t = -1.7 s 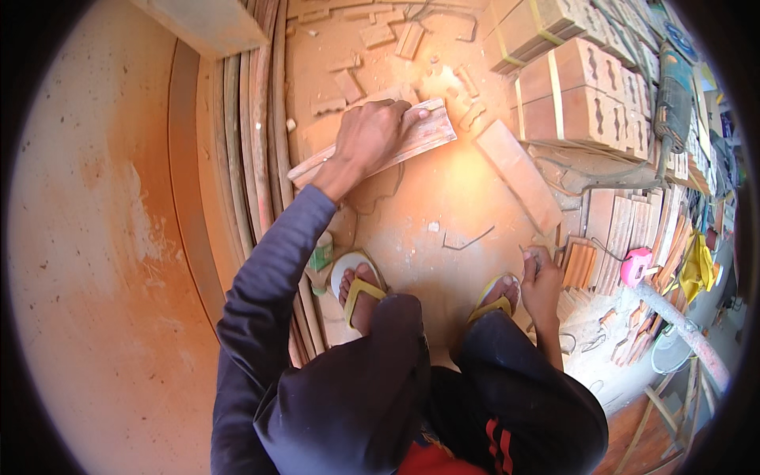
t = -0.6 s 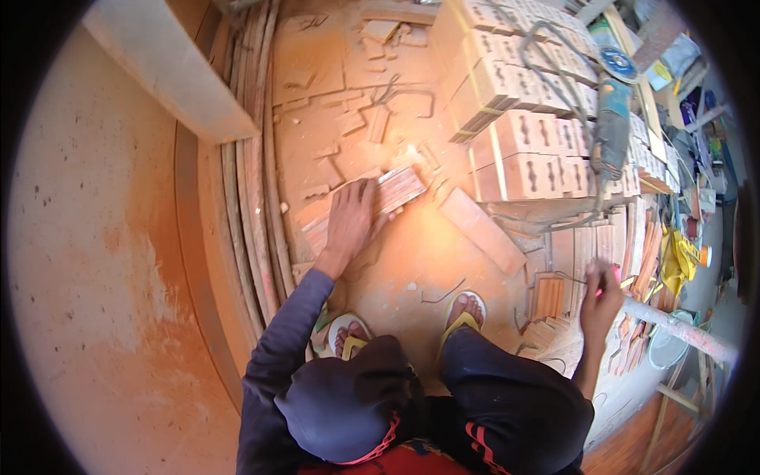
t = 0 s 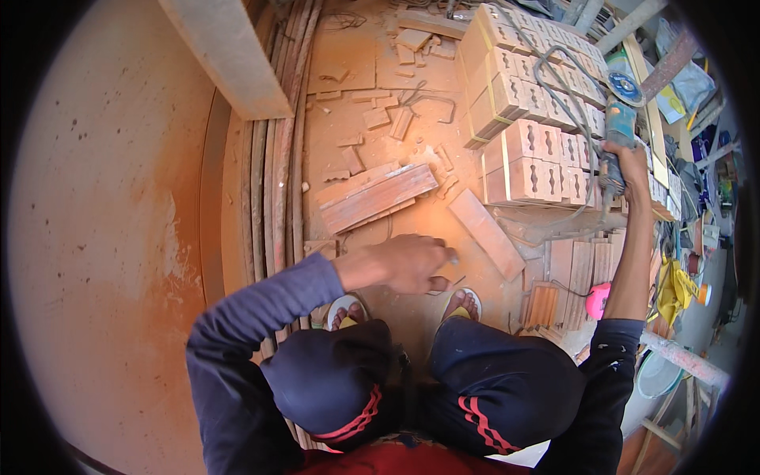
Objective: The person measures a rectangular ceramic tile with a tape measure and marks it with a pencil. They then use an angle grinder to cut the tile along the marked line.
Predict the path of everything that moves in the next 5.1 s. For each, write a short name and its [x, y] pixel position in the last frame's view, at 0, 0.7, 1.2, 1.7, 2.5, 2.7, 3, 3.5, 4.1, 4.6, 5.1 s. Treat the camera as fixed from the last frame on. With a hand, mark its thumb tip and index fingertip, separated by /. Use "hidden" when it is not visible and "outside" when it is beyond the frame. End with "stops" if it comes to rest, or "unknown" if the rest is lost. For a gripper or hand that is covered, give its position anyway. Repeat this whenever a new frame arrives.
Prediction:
teal angle grinder: [617, 133] [589, 205] [507, 179] [535, 204] [475, 224] [457, 235] [462, 233] [459, 233] [427, 224] [435, 221] [465, 222]
left hand: [448, 284]/[449, 254] [606, 280]/[606, 223] [534, 257]/[496, 194] [521, 272]/[491, 214] [469, 303]/[443, 265] [453, 307]/[427, 276] [457, 303]/[427, 267] [458, 306]/[428, 270] [441, 307]/[431, 281] [447, 295]/[430, 266] [470, 297]/[436, 267]
right hand: [603, 139]/[609, 143] [603, 298]/[608, 216] [509, 280]/[512, 225] [556, 245]/[531, 216] [506, 234]/[454, 220] [487, 239]/[440, 229] [491, 238]/[448, 227] [487, 234]/[441, 228] [466, 214]/[429, 210] [469, 219]/[429, 213] [488, 226]/[446, 219]

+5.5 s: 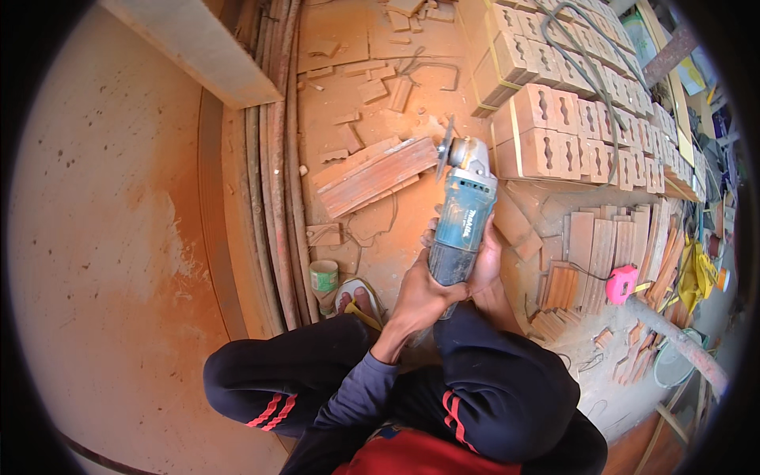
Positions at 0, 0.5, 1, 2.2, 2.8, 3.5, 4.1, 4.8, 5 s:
teal angle grinder: [463, 210] [468, 197] [463, 178] [430, 182] [449, 181] [450, 185] [452, 186] [460, 191] [453, 193]
left hand: [467, 289]/[449, 252] [470, 277]/[441, 233] [474, 258]/[435, 205] [449, 268]/[430, 224] [463, 273]/[442, 221] [465, 280]/[430, 218] [471, 281]/[449, 228] [470, 280]/[441, 223] [463, 281]/[431, 216]
right hand: [494, 212]/[442, 206] [497, 193]/[445, 190] [494, 174]/[447, 170] [467, 179]/[417, 176] [491, 176]/[433, 167] [486, 178]/[432, 174] [488, 179]/[439, 175] [492, 183]/[442, 182] [486, 183]/[435, 183]

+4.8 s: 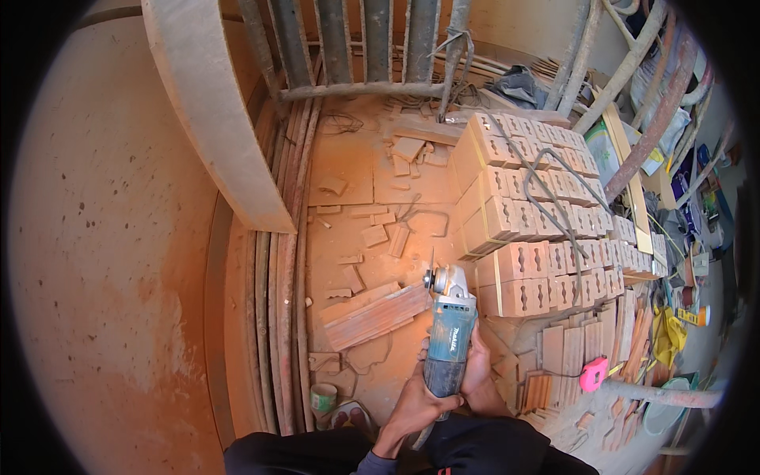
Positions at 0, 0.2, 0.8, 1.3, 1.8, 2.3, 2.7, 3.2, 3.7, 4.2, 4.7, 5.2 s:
teal angle grinder: [450, 330] [445, 332] [448, 346] [445, 352] [430, 357] [431, 350] [427, 349] [429, 346] [457, 341] [466, 341] [457, 336] [452, 329]
left hand: [460, 399]/[434, 355] [455, 401]/[426, 351] [468, 409]/[425, 362] [471, 423]/[433, 377] [460, 428]/[431, 386] [451, 422]/[438, 396] [448, 424]/[434, 392] [448, 420]/[437, 392] [469, 412]/[444, 371] [477, 411]/[439, 373] [468, 405]/[424, 369] [465, 395]/[429, 364]
right hand: [477, 321]/[436, 323] [472, 322]/[430, 325] [473, 336]/[431, 344] [473, 338]/[432, 347] [464, 340]/[418, 347] [465, 333]/[433, 337] [460, 336]/[426, 341] [463, 333]/[429, 340] [488, 334]/[437, 334] [495, 332]/[446, 335] [484, 329]/[441, 332] [477, 319]/[436, 324]

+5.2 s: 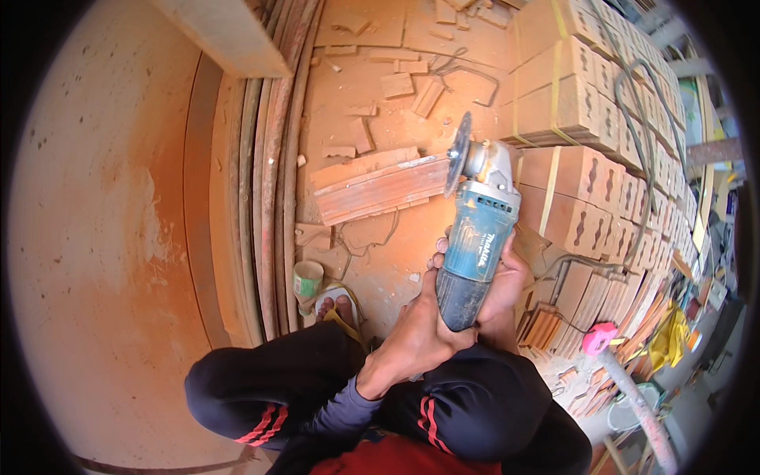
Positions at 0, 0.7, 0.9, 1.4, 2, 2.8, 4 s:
teal angle grinder: [479, 234] [438, 235] [444, 240] [443, 246] [431, 252] [441, 259] [655, 404]
left hand: [471, 328]/[438, 269] [441, 337]/[438, 299] [444, 340]/[439, 303] [444, 343]/[435, 298] [444, 347]/[435, 304] [454, 336]/[431, 278] [556, 462]/[607, 430]
right hand: [513, 230]/[459, 221] [480, 233]/[439, 221] [491, 234]/[450, 219] [495, 236]/[452, 222] [487, 246]/[437, 229] [506, 244]/[449, 223] [674, 417]/[664, 367]

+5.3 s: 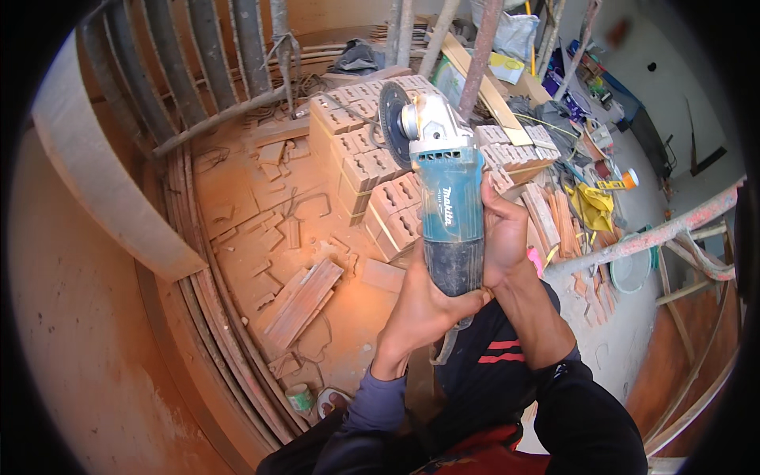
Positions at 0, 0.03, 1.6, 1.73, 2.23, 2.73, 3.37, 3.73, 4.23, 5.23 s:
teal angle grinder: [449, 192] [443, 192] [422, 197] [417, 199] [428, 189] [358, 198] [365, 195] [356, 216] [379, 220] [395, 222]
left hand: [487, 295]/[460, 233] [485, 294]/[456, 233] [454, 294]/[444, 259] [460, 294]/[447, 248] [460, 288]/[428, 223] [409, 284]/[367, 227] [417, 287]/[390, 234] [409, 285]/[388, 250] [421, 300]/[399, 251] [435, 303]/[416, 258]
right hand: [493, 175]/[444, 176] [489, 173]/[439, 176] [460, 173]/[417, 178] [453, 175]/[412, 182] [464, 172]/[421, 176] [393, 164]/[351, 174] [395, 175]/[359, 190] [387, 186]/[353, 196] [406, 202]/[403, 152] [418, 207]/[423, 164]

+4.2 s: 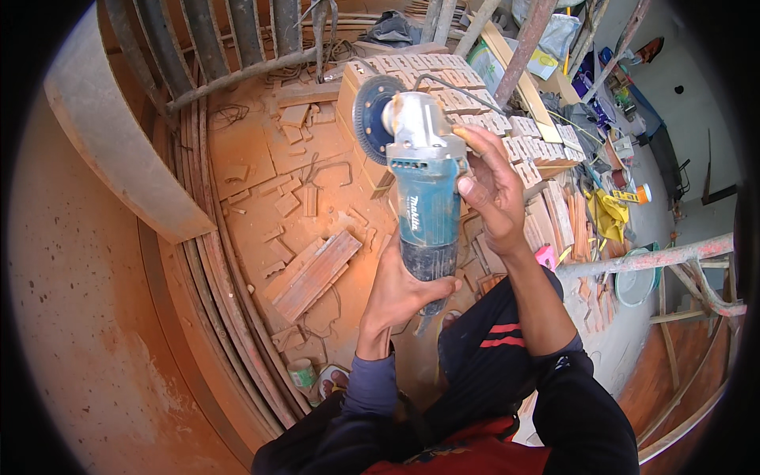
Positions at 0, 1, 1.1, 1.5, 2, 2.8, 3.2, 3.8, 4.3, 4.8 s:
teal angle grinder: [425, 197] [441, 201] [435, 203] [434, 199] [444, 193] [427, 191] [437, 200] [378, 213] [367, 212] [375, 210]
left hand: [456, 286]/[437, 232] [469, 291]/[454, 241] [463, 290]/[449, 243] [467, 278]/[444, 229] [467, 265]/[436, 221] [445, 264]/[400, 225] [453, 276]/[422, 241] [419, 295]/[396, 276] [412, 286]/[385, 260] [409, 289]/[381, 258]
right hand: [462, 183]/[459, 130] [471, 190]/[480, 146] [474, 196]/[486, 150] [484, 186]/[471, 175] [486, 177]/[434, 181] [469, 179]/[408, 180] [477, 182]/[416, 183] [428, 191]/[359, 198] [398, 184]/[357, 200] [411, 189]/[362, 201]

